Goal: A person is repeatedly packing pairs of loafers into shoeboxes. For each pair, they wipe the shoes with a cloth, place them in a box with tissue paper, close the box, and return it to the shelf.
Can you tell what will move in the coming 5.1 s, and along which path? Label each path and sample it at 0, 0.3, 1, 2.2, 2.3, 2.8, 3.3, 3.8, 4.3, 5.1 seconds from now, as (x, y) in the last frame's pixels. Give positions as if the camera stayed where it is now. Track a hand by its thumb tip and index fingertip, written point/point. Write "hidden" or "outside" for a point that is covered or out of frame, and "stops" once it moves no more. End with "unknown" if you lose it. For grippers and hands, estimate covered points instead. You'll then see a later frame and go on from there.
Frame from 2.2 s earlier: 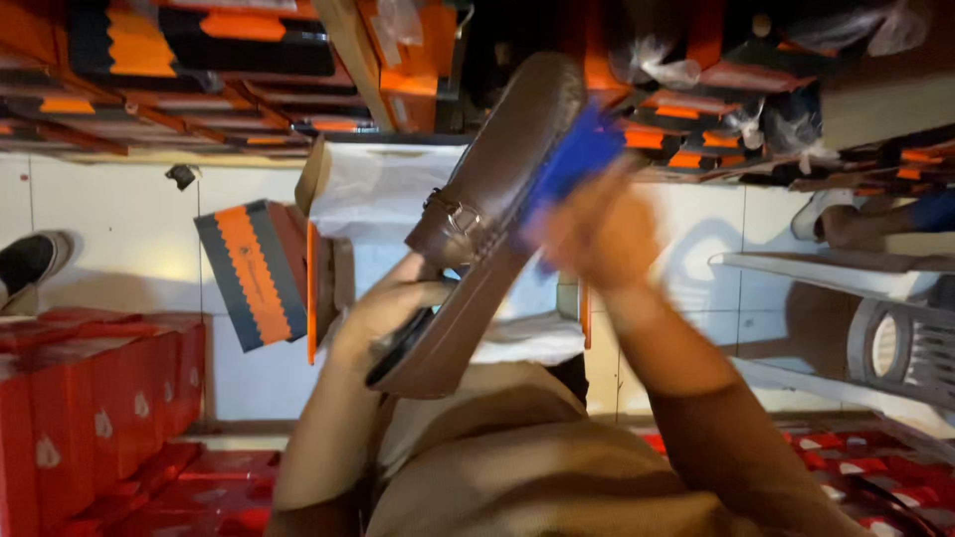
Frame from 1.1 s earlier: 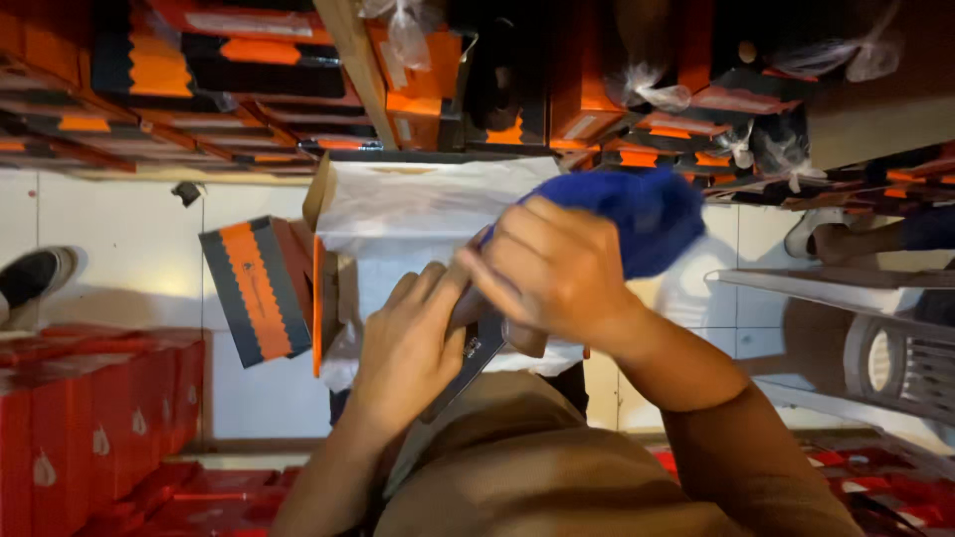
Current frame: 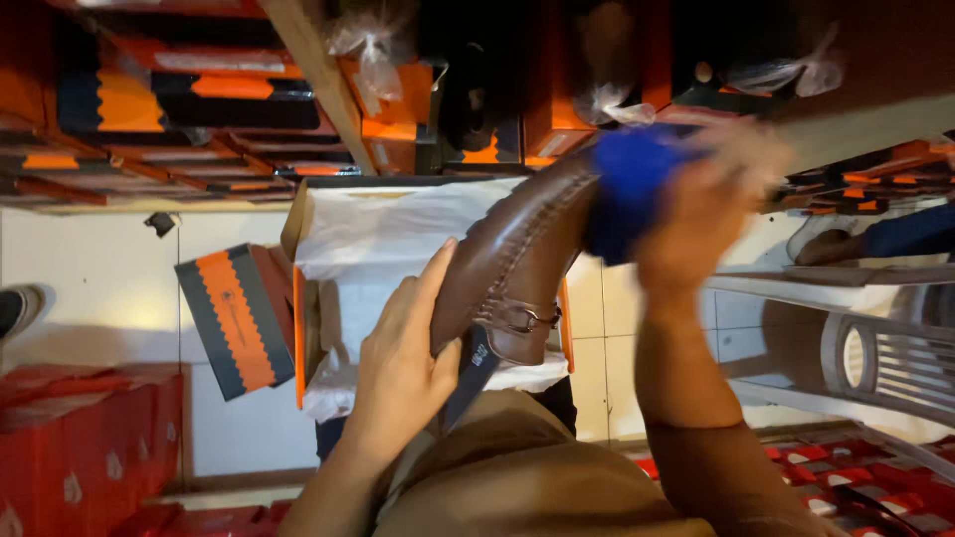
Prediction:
brown leather loafer: (504, 276) (500, 273) (513, 292) (510, 295) (515, 277) (454, 180) (476, 258) (517, 227) (473, 256) (439, 230)
blue cloth: (630, 182) (586, 170) (641, 188) (607, 208) (628, 163) (553, 332) (638, 232) (633, 120) (547, 192) (473, 255)
left hand: (444, 350)/(448, 253) (457, 333)/(452, 253) (468, 353)/(457, 256) (475, 344)/(464, 258) (482, 334)/(462, 246) (498, 256)/(418, 194) (346, 361)/(247, 137) (479, 311)/(463, 207) (423, 314)/(437, 270) (359, 288)/(387, 273)
right hand: (646, 178)/(691, 157) (553, 227)/(565, 227) (633, 184)/(652, 179) (608, 172)/(589, 152) (673, 134)/(623, 115) (529, 357)/(556, 291) (642, 289)/(622, 192) (692, 74)/(681, 29) (536, 221)/(569, 196) (477, 298)/(442, 277)

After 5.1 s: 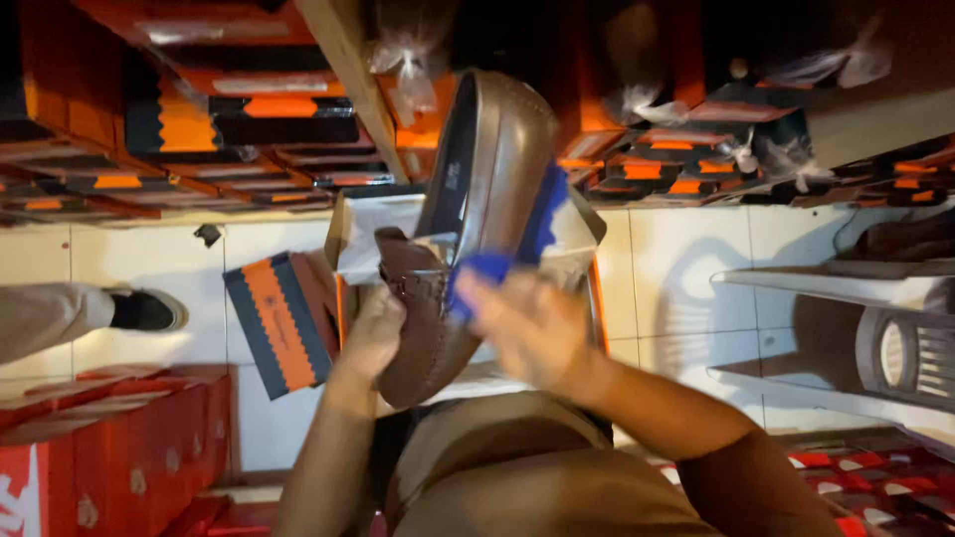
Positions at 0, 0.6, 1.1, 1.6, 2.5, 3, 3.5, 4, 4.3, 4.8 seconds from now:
brown leather loafer: (470, 239) (491, 265) (477, 245) (449, 316) (462, 358) (471, 358) (481, 340) (469, 338) (488, 346) (470, 375)
blue cloth: (507, 261) (543, 235) (519, 352) (775, 322) (556, 343) (545, 337) (577, 252) (615, 154) stops
white tissue paper: (370, 246) (370, 246) (370, 246) (370, 246) (370, 246) (370, 246) (370, 246) (370, 246) (370, 246) (492, 437)
left hand: (396, 297)/(421, 281) (427, 336)/(451, 276) (449, 331)/(437, 251) (398, 335)/(432, 282) (456, 344)/(441, 326) (445, 358)/(431, 363) (448, 375)/(444, 350) (448, 371)/(443, 331) (453, 360)/(453, 325) (422, 436)/(441, 327)
right hand: (513, 302)/(479, 283) (553, 272)/(548, 274) (531, 302)/(511, 287) (858, 331)/(873, 260) (551, 379)/(545, 348) (544, 367)/(532, 334) unknown

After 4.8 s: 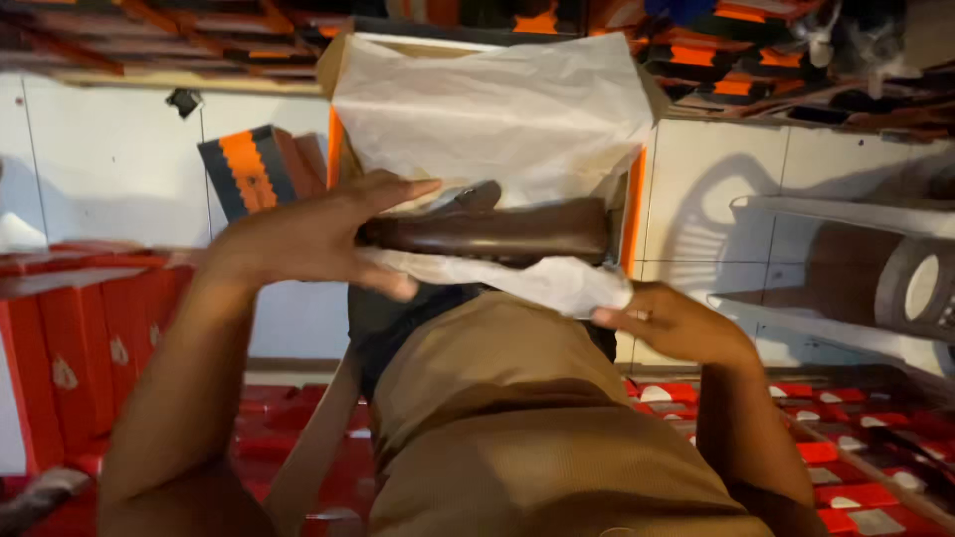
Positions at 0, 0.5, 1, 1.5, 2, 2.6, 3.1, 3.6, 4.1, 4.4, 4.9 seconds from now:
white tissue paper: (500, 276) (511, 265) (494, 243) (511, 234) (508, 153) (495, 146) (467, 158) (465, 158) (468, 174) (474, 162) (504, 156)
left hand: (407, 314)/(437, 195) (397, 275)/(414, 234) (378, 233)/(380, 218) (362, 210)/(370, 201) (316, 90)/(274, 13) (445, 199)/(441, 164) (397, 276)/(379, 257) (367, 266)/(355, 245) (368, 277)/(352, 273) (383, 201)/(379, 171) (474, 236)/(443, 193)
right hand: (619, 334)/(610, 339) (670, 244)/(647, 243) (642, 217)/(651, 188) (643, 222)/(633, 206) (674, 116)/(685, 144) (542, 215)/(538, 175) (520, 229)/(529, 170) (521, 247)/(527, 175) (523, 272)/(504, 206) (528, 278)/(519, 206) (596, 160)/(585, 151)

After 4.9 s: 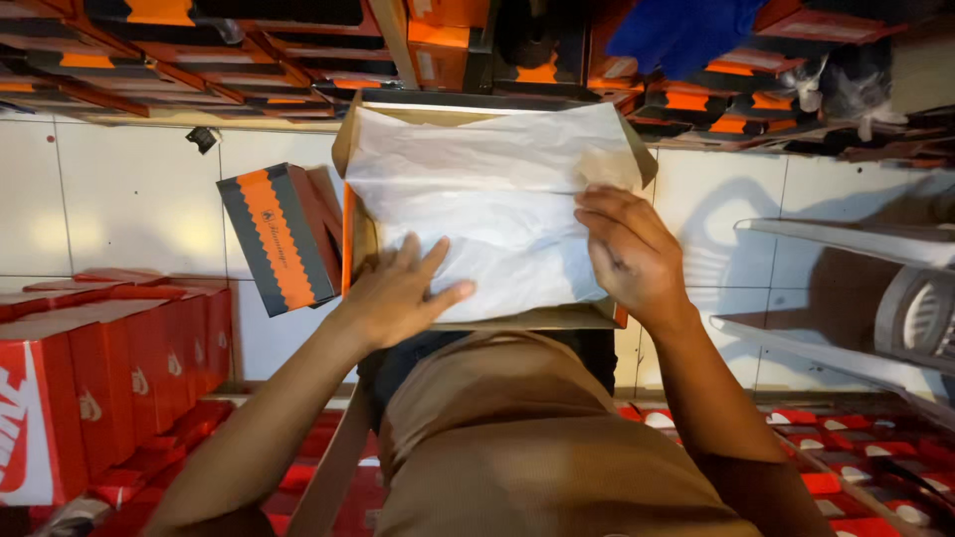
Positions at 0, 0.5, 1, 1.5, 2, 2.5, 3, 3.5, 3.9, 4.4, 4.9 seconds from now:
brown leather loafer: (530, 33) (530, 33) (530, 33) (530, 33) (530, 33) (530, 33) (530, 33) (541, 7) (635, 190) (535, 258) (445, 153)
white tissue paper: (500, 231) (484, 224) (483, 230) (491, 241) (495, 235) (506, 229) (512, 211) stops
left hand: (473, 295)/(446, 248) (410, 235)/(419, 219) (489, 318)/(477, 248) (498, 315)/(499, 243) (489, 314)/(452, 241) (520, 347)/(519, 275) (515, 301)/(516, 234) (501, 268)/(512, 213) (470, 185)/(483, 108) (473, 290)/(511, 213) (433, 231)/(397, 131)
right hand: (586, 230)/(574, 223) (549, 275)/(544, 257) (521, 291)/(529, 252) (523, 245)/(534, 241) (574, 272)/(576, 236) (623, 231)/(634, 202) (591, 20)/outside (548, 18)/(553, 17) (804, 225)/(845, 230) (732, 104)/(721, 100) (703, 1)/(735, 10)

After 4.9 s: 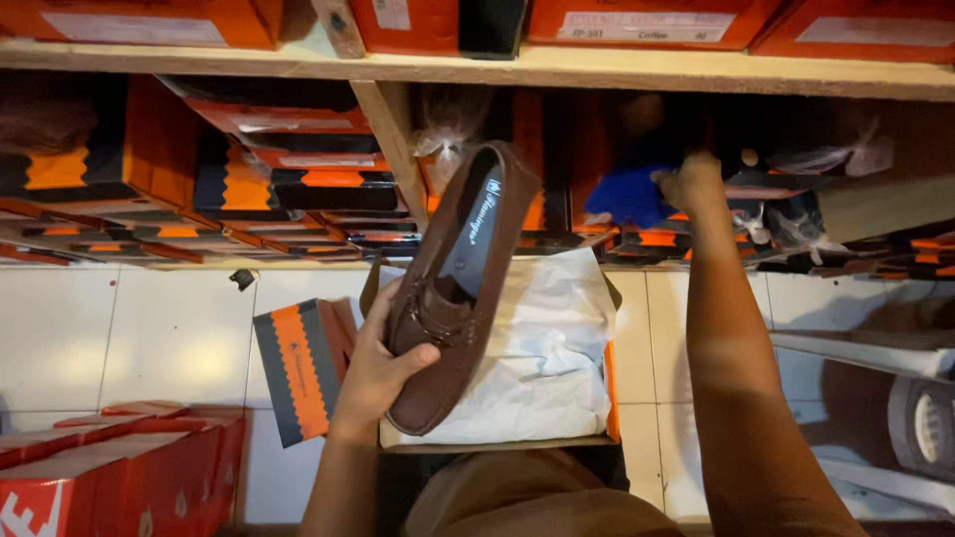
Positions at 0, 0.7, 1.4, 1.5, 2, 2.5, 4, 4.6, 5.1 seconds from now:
brown leather loafer: (455, 291) (484, 255) (448, 266) (454, 278) (534, 257) (545, 298) (438, 310) (492, 358) (429, 304)
blue cloth: (630, 194) (475, 380) (448, 460) (417, 492) (622, 418) (624, 331) (596, 435) (558, 288) (497, 410)
left hand: (448, 358)/(419, 280) (454, 316)/(441, 251) (411, 327)/(414, 277) (415, 335)/(414, 277) (526, 378)/(491, 258) (531, 379)/(517, 284) (462, 343)/(377, 305) (526, 395)/(457, 301) (449, 340)/(382, 268)
right hand: (648, 172)/(673, 177) (497, 414)/(523, 399) (447, 443)/(453, 434) (438, 496)/(434, 472) (657, 450)/(661, 398) (614, 381)/(630, 301) (594, 460)/(598, 378) (563, 263)/(577, 190) (513, 427)/(504, 370)

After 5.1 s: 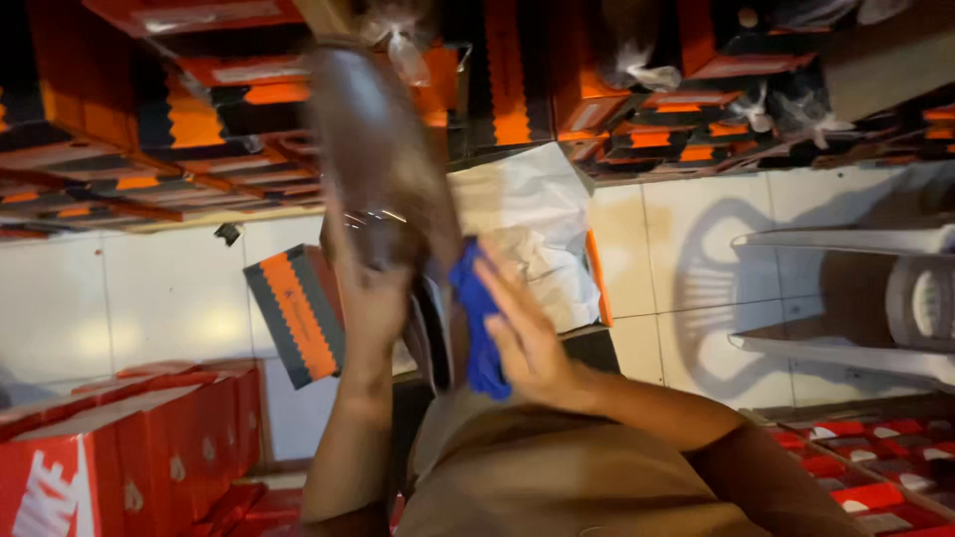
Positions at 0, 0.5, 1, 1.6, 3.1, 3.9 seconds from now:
brown leather loafer: (395, 216) (503, 285) (493, 327) (499, 269) (481, 193) (382, 260)
blue cloth: (477, 316) (590, 172) (509, 218) (560, 170) (426, 247) (485, 126)
left hand: (415, 244)/(334, 177) (495, 319)/(461, 218) (484, 322)/(473, 245) (490, 304)/(472, 224) (414, 229)/(465, 209) (320, 244)/(412, 227)
right hand: (493, 328)/(479, 274) (622, 237)/(607, 156) (494, 310)/(469, 315) (553, 132)/(540, 111) (441, 315)/(394, 245) (466, 69)/(468, 44)

